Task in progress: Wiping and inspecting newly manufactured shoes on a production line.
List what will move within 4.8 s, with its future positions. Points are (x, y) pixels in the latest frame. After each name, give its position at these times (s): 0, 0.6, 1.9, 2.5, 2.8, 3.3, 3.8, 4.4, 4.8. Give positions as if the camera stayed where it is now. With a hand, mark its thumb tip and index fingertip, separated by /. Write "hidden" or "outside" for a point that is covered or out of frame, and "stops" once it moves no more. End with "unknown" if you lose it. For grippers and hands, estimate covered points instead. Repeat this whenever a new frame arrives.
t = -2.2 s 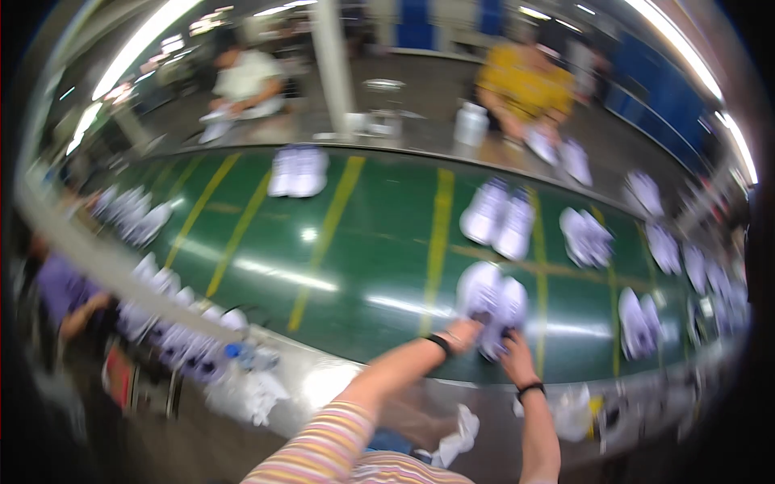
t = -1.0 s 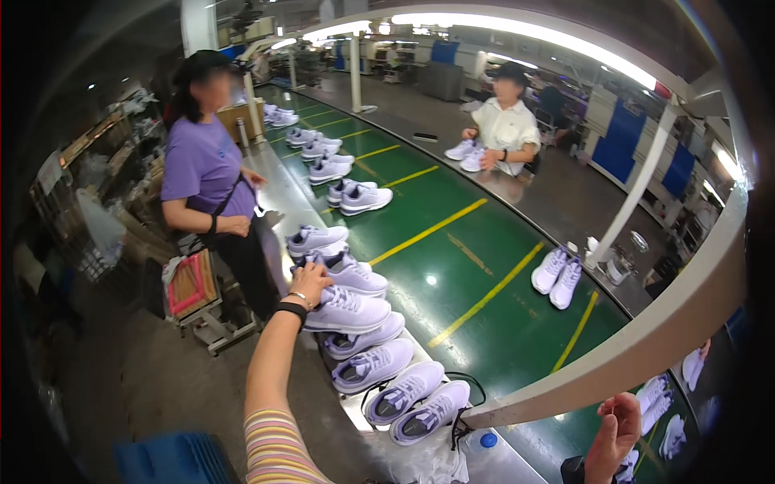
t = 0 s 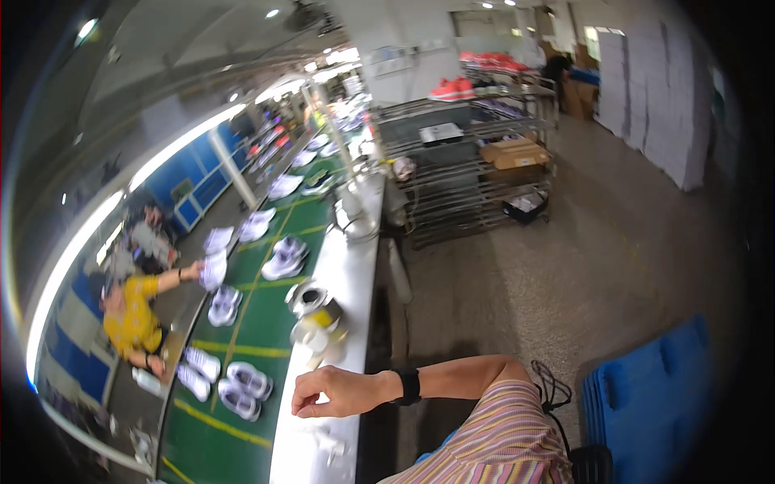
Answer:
lavender sneaker (right shoe): hidden hidden outside (229, 478) (231, 481) outside outside outside outside
right hand: (301, 416)/(301, 413) (407, 296)/(404, 296) outside/(318, 469) (331, 466)/(325, 469) (330, 470)/(328, 472) (327, 474)/(324, 475) (306, 471)/(280, 465) outside/(286, 466) (303, 477)/(306, 471)

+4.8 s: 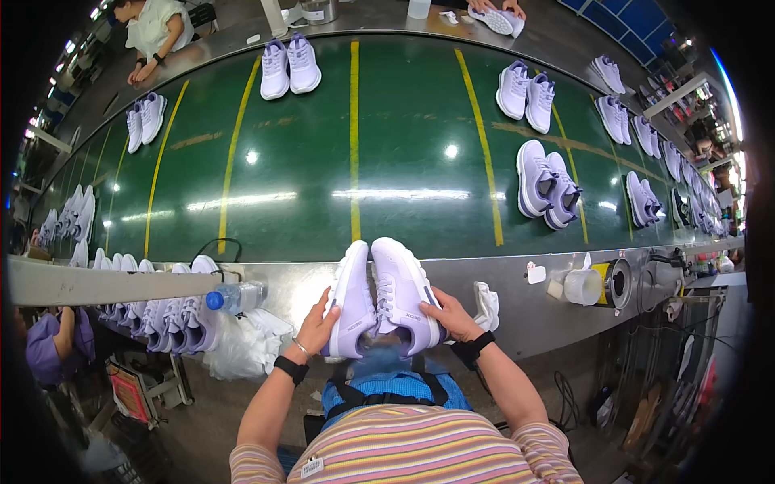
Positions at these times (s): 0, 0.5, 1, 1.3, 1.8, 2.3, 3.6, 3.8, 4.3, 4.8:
lavender sneaker (left shoe): (350, 300) (336, 301) (336, 301) (336, 301) (336, 301) (336, 301) (335, 272) (327, 269) (322, 257) (369, 237)
lavender sneaker (right shoe): (403, 294) (404, 299) (423, 293) (424, 290) (420, 288) (414, 292) (408, 279) (396, 280) (426, 303) (426, 303)
white wiping cloth: (486, 307) (486, 307) (458, 306) (426, 249) (431, 263) (444, 331) (462, 313) (462, 313) (489, 313) (615, 299)
left hand: (337, 310)/(326, 286) (389, 317)/(367, 283) (411, 318)/(380, 272) (414, 320)/(383, 275) (407, 312)/(379, 276) (401, 305)/(379, 275) (311, 262)/(327, 263) (308, 262)/(324, 262) (311, 263)/(314, 253) (376, 240)/(365, 227)
right hand: (420, 305)/(419, 288) (432, 312)/(443, 290) (441, 308)/(438, 300) (418, 259)/(419, 256) (417, 273)/(417, 268) (435, 352)/(431, 351) (437, 273)/(417, 269) (415, 299)/(413, 297) (503, 297)/(504, 293) (605, 284)/(603, 281)

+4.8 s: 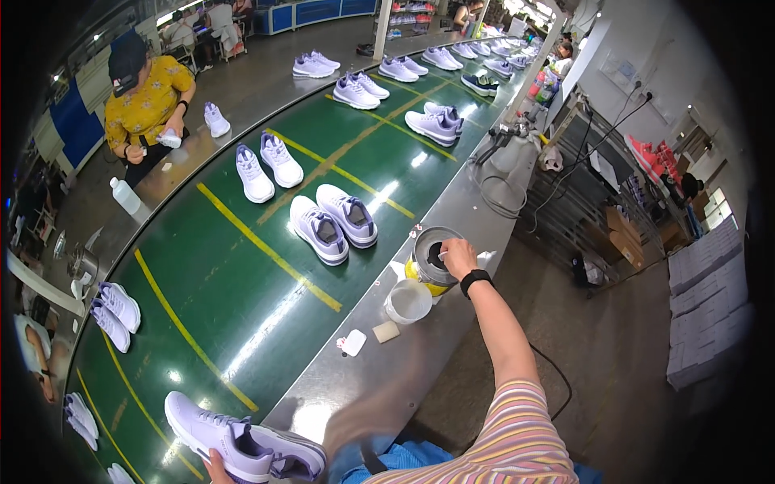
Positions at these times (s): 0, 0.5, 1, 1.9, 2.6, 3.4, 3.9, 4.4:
lavender sneaker (left shoe): (218, 438) (229, 401) (233, 402) (216, 447) (225, 461) (225, 476) outside outside
white wiping cloth: (466, 255) (413, 319) (304, 426) (256, 478) outside outside outside outside
left hand: (212, 447)/(210, 435) (231, 416)/(223, 409) (240, 416)/(233, 406) (246, 460)/(213, 453) (250, 475)/(228, 465) (238, 481)/(236, 469) outside outside
right hand: (446, 251)/(443, 251) (459, 245)/(457, 244) (302, 398)/(299, 392) (253, 450)/(256, 446) (266, 470)/(269, 467) (266, 476)/(263, 472) outside outside

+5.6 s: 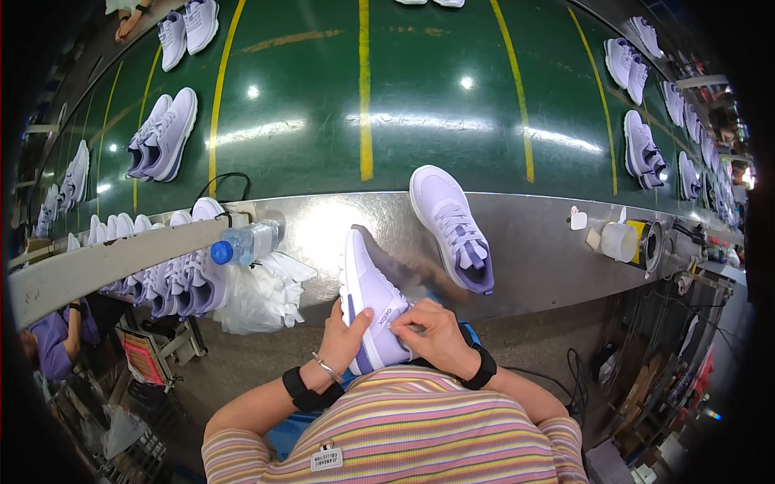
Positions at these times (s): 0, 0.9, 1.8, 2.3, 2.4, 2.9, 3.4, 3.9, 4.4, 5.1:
lavender sneaker (left shoe): (373, 300) (389, 243) (570, 107) (587, 110) stops
lavender sneaker (right shoe): (451, 229) (451, 229) (607, 119) (615, 132) stops
lavender sneaker (left shoe): (182, 276) (182, 276) (182, 276) (174, 290) (161, 337) (424, 240) (406, 241) (394, 235) (392, 238) (377, 291)
lavender sneaker (right shoe): (209, 271) (209, 271) (209, 271) (203, 283) (195, 337) (470, 238) (472, 238) (462, 238) stops
white wiping cloth: hidden (544, 268) (544, 268) (544, 268) (544, 268) (544, 268) (544, 268) (544, 268) (546, 250) (476, 309)
left hand: (366, 310)/(356, 298) (370, 264)/(384, 262) (234, 342)/(215, 324) (204, 316)/(194, 305) (199, 373)/(187, 358) (458, 309)/(448, 287) (395, 275)/(384, 246) (376, 265)/(380, 247) (372, 279)/(358, 241) (365, 293)/(353, 265)
right hand: (398, 330)/(399, 327) (460, 315)/(454, 286) (584, 151)/(583, 127) (524, 229)/(521, 200) (500, 261)/(494, 234) (465, 286)/(478, 247) (471, 272)/(481, 236) (467, 274)/(462, 253) (518, 258)/(529, 241) (419, 310)/(417, 303)

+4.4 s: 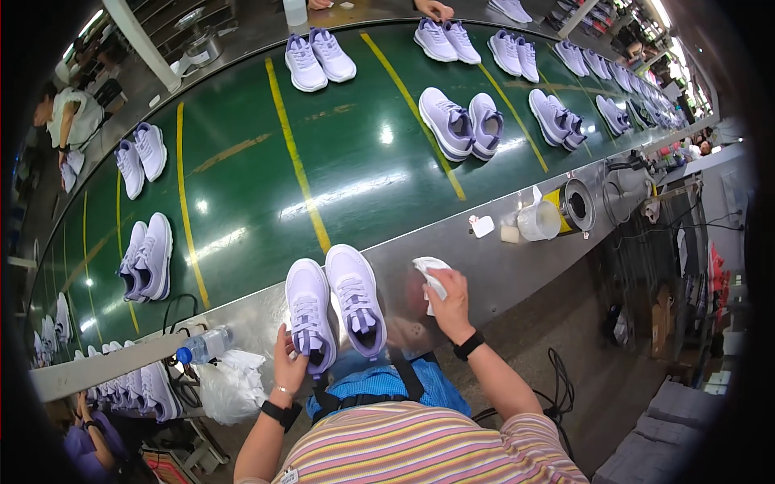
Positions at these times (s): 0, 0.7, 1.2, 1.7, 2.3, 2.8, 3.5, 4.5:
lavender sneaker (left shoe): (310, 315) (302, 361) (295, 365) (298, 367) (294, 367) (292, 336) (284, 317) (312, 345)
white wiping cloth: (431, 277) (353, 353) (345, 358) (341, 349) (326, 354) (412, 352) (573, 214) (458, 348)
left hand: (307, 352)/(288, 326) (296, 365)/(285, 345) (298, 372)/(285, 348) (301, 377)/(287, 352) (296, 376)/(283, 352) (291, 354)/(272, 326) (287, 356)/(271, 326) (302, 346)/(286, 327)
right hand: (425, 291)/(428, 272) (331, 366)/(328, 361) (312, 364)/(318, 361) (307, 323)/(309, 324) (312, 374)/(310, 372) (435, 309)/(431, 303) (570, 212)/(570, 209) (474, 324)/(473, 311)

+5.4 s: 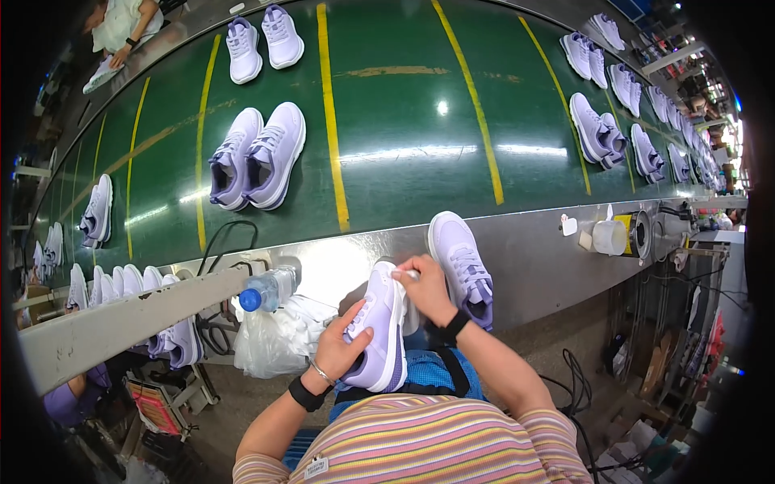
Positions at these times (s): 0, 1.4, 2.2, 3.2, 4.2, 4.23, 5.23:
lavender sneaker (left shoe): (378, 327) (369, 302) (363, 302) (376, 281) (394, 270) (397, 269) (384, 263)
lavender sneaker (right shoe): (461, 266) (461, 266) (461, 266) (461, 266) (469, 271) (468, 271) (443, 270)
white wiping cloth: (409, 296) (439, 321) (380, 291) (524, 280) stops
left hand: (368, 333)/(361, 304) (359, 330)/(376, 311) (362, 334)/(380, 319) (385, 315)/(365, 273) (378, 303)/(376, 279) (383, 301)/(380, 278) (379, 302)/(361, 265)
right hand: (393, 276)/(398, 274) (453, 307)/(452, 300) (378, 291)/(371, 290) (533, 255)/(535, 239) (472, 298)/(471, 288) (469, 298)/(469, 287) (444, 301)/(457, 273)

